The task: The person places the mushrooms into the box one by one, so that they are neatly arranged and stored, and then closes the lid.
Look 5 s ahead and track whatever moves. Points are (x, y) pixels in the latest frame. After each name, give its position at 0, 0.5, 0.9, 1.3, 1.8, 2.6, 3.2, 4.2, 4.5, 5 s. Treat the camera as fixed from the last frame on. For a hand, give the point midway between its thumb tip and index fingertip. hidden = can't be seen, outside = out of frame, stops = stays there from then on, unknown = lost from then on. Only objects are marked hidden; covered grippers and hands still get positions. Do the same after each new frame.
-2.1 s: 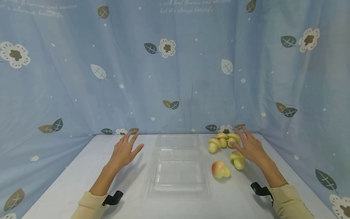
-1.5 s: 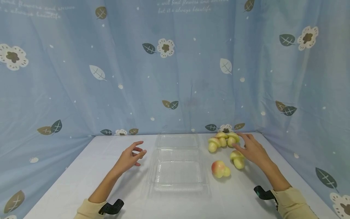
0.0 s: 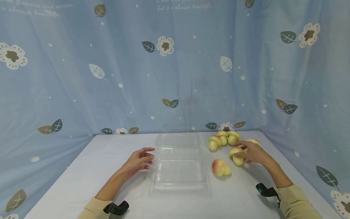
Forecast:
yellow toy mushroom with pink-tinged cap: (237, 156) (236, 155) (236, 155) (236, 155) (235, 155) (234, 153) (231, 148) (220, 144) (216, 143) (212, 143)
right hand: (234, 152) (233, 151) (233, 151) (233, 151) (232, 151) (231, 148) (228, 144) (217, 140) (214, 139) (209, 139)

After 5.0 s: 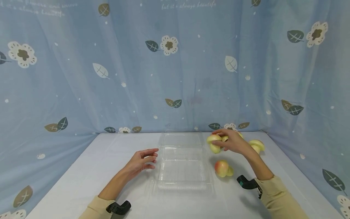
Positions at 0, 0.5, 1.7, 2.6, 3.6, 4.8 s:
yellow toy mushroom with pink-tinged cap: (215, 144) (208, 143) (193, 145) (180, 149) (170, 156) (167, 158)
right hand: (213, 139) (206, 139) (188, 142) (175, 145) (165, 155) (164, 157)

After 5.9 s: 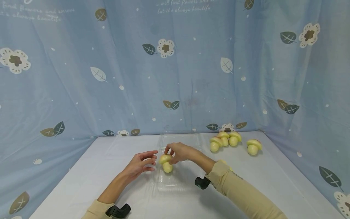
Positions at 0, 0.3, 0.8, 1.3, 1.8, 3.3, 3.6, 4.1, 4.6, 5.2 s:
right hand: (166, 161) (166, 161) (169, 158) (175, 154) (183, 151) (214, 154) (217, 155) (221, 160) (220, 166) (219, 165)

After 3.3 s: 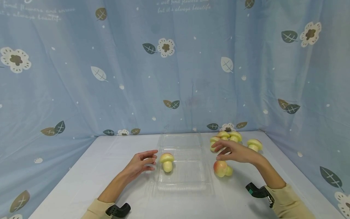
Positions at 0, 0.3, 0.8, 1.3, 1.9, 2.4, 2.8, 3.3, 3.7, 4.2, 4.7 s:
yellow toy mushroom with reddish cap: (222, 169) (222, 169) (222, 169) (222, 169) (222, 166) (223, 164) (224, 163) (224, 163) (224, 162) (224, 161) (223, 156)
right hand: (214, 154) (217, 155) (220, 159) (220, 166) (219, 165) (219, 163) (220, 160) (220, 160) (221, 159) (221, 157) (221, 153)

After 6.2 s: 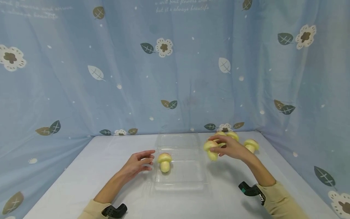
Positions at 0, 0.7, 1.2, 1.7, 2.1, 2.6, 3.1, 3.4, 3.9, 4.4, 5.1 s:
yellow toy mushroom with reddish cap: (211, 150) (201, 146) (194, 145) (187, 148) (184, 151) (180, 156) (179, 159) (179, 158) (179, 159) (179, 160) (179, 162)
right hand: (210, 145) (199, 142) (192, 141) (184, 146) (180, 149) (176, 153) (176, 157) (175, 156) (174, 157) (175, 158) (176, 160)

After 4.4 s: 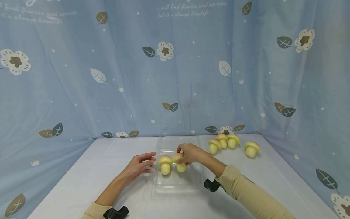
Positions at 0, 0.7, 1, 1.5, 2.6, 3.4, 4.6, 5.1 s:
right hand: (176, 160) (177, 162) (177, 162) (178, 160) (197, 148) (214, 147) (243, 140) (251, 143)

